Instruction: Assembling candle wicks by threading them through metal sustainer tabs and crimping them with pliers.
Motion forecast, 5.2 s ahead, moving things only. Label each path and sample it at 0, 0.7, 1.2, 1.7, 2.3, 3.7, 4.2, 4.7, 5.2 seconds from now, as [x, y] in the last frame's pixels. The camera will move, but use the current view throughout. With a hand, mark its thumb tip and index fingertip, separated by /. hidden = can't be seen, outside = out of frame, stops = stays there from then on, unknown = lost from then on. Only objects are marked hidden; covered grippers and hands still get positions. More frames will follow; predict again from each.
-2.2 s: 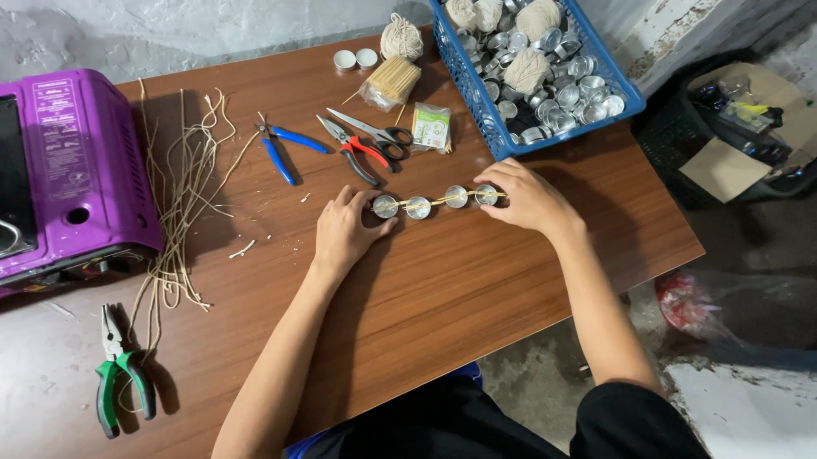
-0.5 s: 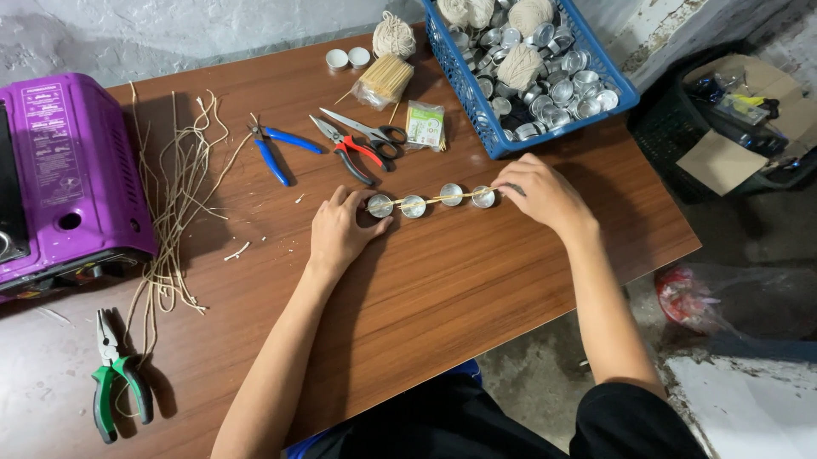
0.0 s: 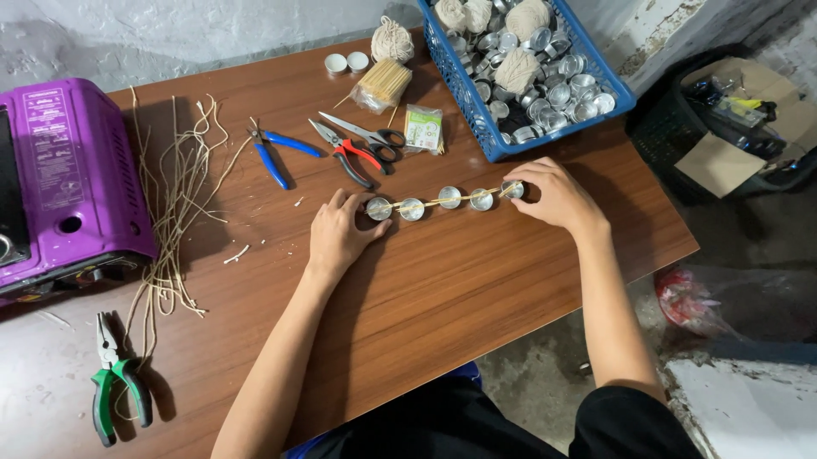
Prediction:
right hand: [514, 205]/[508, 183] [517, 191]/[516, 185] [513, 192]/[516, 181] [516, 189]/[516, 180] [516, 191]/[517, 183] [485, 197]/[487, 194] [475, 203]/[473, 191] [455, 204]/[456, 200] [454, 198]/[455, 196]

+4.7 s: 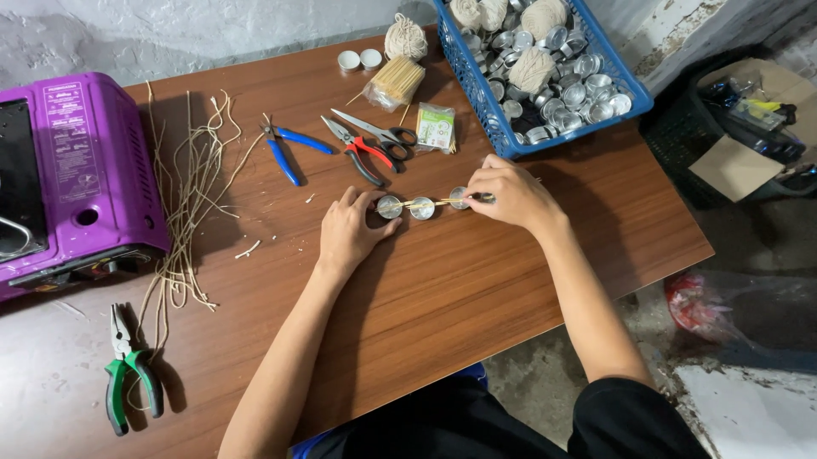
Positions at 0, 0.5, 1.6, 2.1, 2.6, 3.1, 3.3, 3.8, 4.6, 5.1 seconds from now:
empty aluminium tealight cup: hidden hidden hidden [575, 92] [543, 126] [499, 172] [429, 266] [403, 278] stops
left hand: [398, 224]/[383, 196] [398, 224]/[383, 196] [397, 225]/[383, 197] [399, 227]/[381, 198] [403, 231]/[385, 198] [402, 236]/[375, 191] [404, 231]/[374, 189] [392, 214]/[365, 189] stops
right hand: [468, 202]/[469, 198] [467, 197]/[468, 195] [441, 207]/[439, 188] [564, 99]/[571, 85] [580, 92]/[575, 95] [505, 173]/[489, 156] [433, 272]/[420, 256] [452, 242]/[447, 222] [491, 213]/[486, 189] [492, 217]/[484, 187]

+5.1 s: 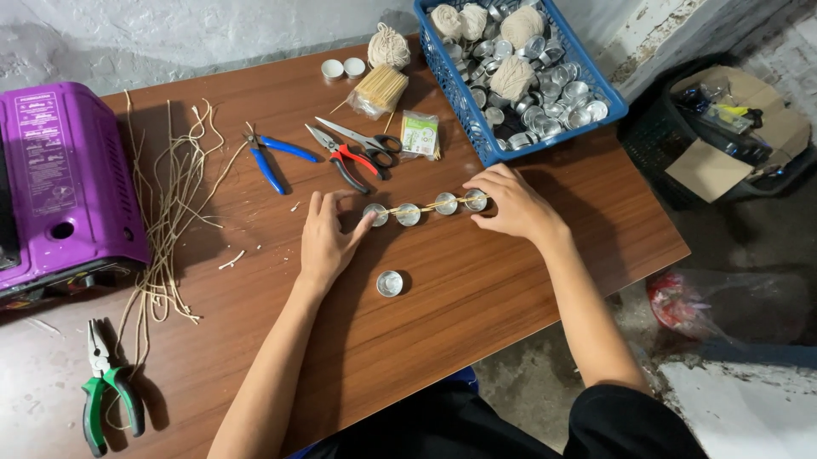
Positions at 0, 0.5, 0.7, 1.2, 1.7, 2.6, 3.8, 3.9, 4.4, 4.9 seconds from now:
empty aluminium tealight cup: [389, 284] [389, 284] [389, 284] [354, 274] [340, 269] [329, 262] [318, 260] stops
pair of wooden toothpicks: hidden hidden hidden hidden hidden hidden [436, 157] [437, 155] [442, 154] [452, 163]
left hand: [374, 216]/[351, 197] [347, 205]/[334, 209] [324, 243]/[307, 235] [295, 273]/[279, 262] [242, 279]/[236, 285] [244, 269]/[223, 261] [272, 252]/[256, 259] stops
right hand: [476, 220]/[468, 190] [421, 248]/[424, 233] [395, 312]/[379, 274] [357, 285]/[340, 263] [346, 282]/[329, 259] [339, 271]/[324, 253] [437, 159]/[439, 167] [441, 159]/[443, 165] [451, 164]/[451, 169] [470, 178]/[470, 183]

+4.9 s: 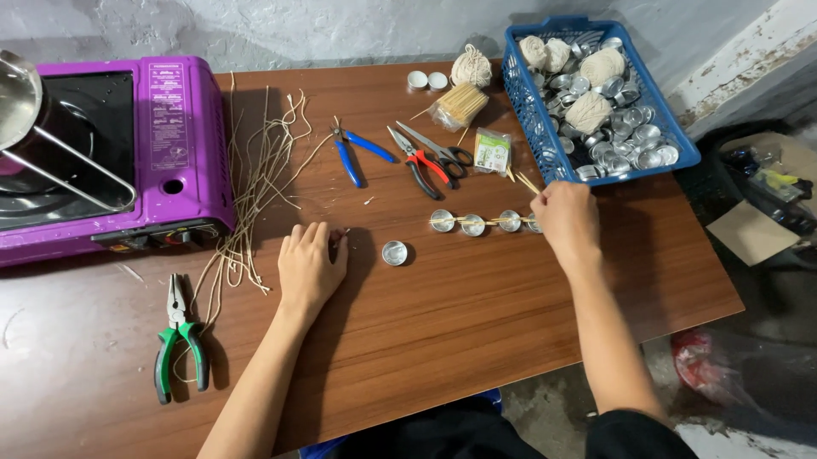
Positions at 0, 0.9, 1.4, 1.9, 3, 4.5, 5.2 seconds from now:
blue-handled wire cutters: [354, 147] [354, 147] [354, 147] [354, 147] [344, 145] [335, 223] [335, 224]
pair of wooden toothpicks: [527, 184] [385, 256] [389, 264] [372, 288] [370, 297] stops
left hand: [342, 241]/[329, 242] [379, 253]/[378, 253] [394, 260]/[389, 256] [288, 216]/[283, 212] [288, 187]/[284, 184] [297, 197]/[291, 191] [294, 195]/[290, 190]
right hand: [545, 200]/[543, 205] [394, 271]/[394, 255] [395, 271]/[393, 264] [387, 289]/[383, 288] [346, 185]/[374, 146] [347, 221]/[324, 233] [346, 222]/[324, 232]

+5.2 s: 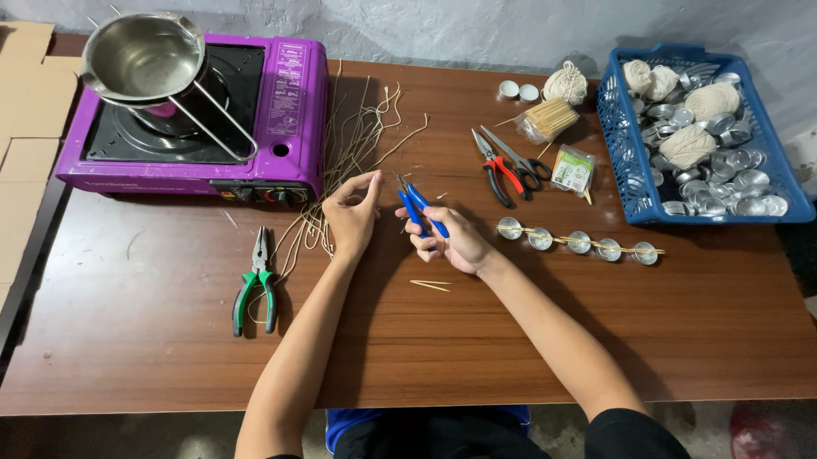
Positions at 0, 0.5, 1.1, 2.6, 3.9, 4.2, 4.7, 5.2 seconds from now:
blue-handled wire cutters: [416, 208] [415, 209] [419, 198] hidden [531, 158] stops
short piece of wick: hidden hidden [373, 188] [373, 185] [378, 210] [383, 210] [381, 206] [400, 214]
left hand: [381, 176]/[378, 171] [384, 177]/[380, 171] [366, 172]/[363, 168] [360, 169]/[355, 171] [387, 182]/[381, 179] [387, 182]/[384, 179] [387, 184]/[385, 181] [404, 192]/[406, 192]
right hand: [424, 209]/[401, 215] [422, 212]/[401, 217] [437, 194]/[402, 208] [498, 177]/[511, 131] [407, 147]/[406, 123] [445, 218]/[443, 212] [439, 282]/[442, 279] [443, 287]/[443, 283]

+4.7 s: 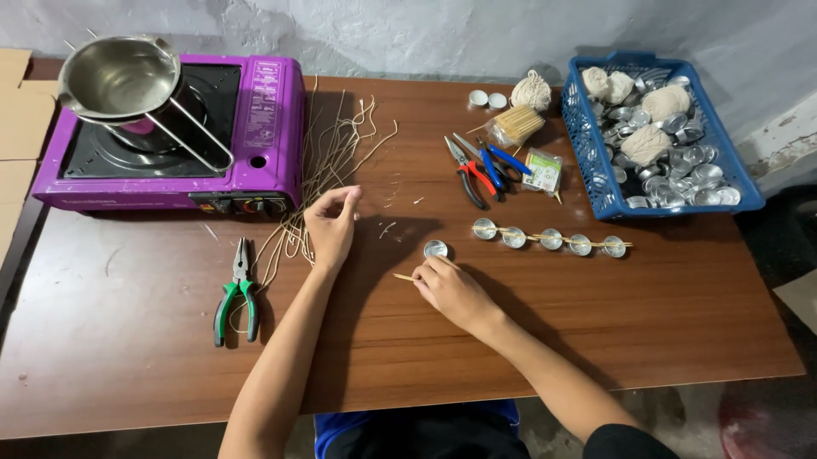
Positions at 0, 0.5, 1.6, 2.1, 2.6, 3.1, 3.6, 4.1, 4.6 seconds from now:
pair of wooden toothpicks: [407, 278] [410, 277] [425, 227] [418, 222] [429, 229] stops
short piece of wick: [356, 210] [374, 217] [415, 229] [413, 224] [425, 232] [426, 232] [430, 230] [429, 233] [430, 240]
left hand: [361, 189]/[358, 187] [378, 196]/[379, 196] [417, 225]/[421, 223] [410, 216]/[413, 218] [420, 224]/[427, 227] [423, 226]/[429, 229] stops
right hand: [417, 282]/[419, 279] [419, 286]/[419, 282] [432, 233]/[429, 224] [420, 226]/[418, 215] [434, 229]/[430, 222] stops

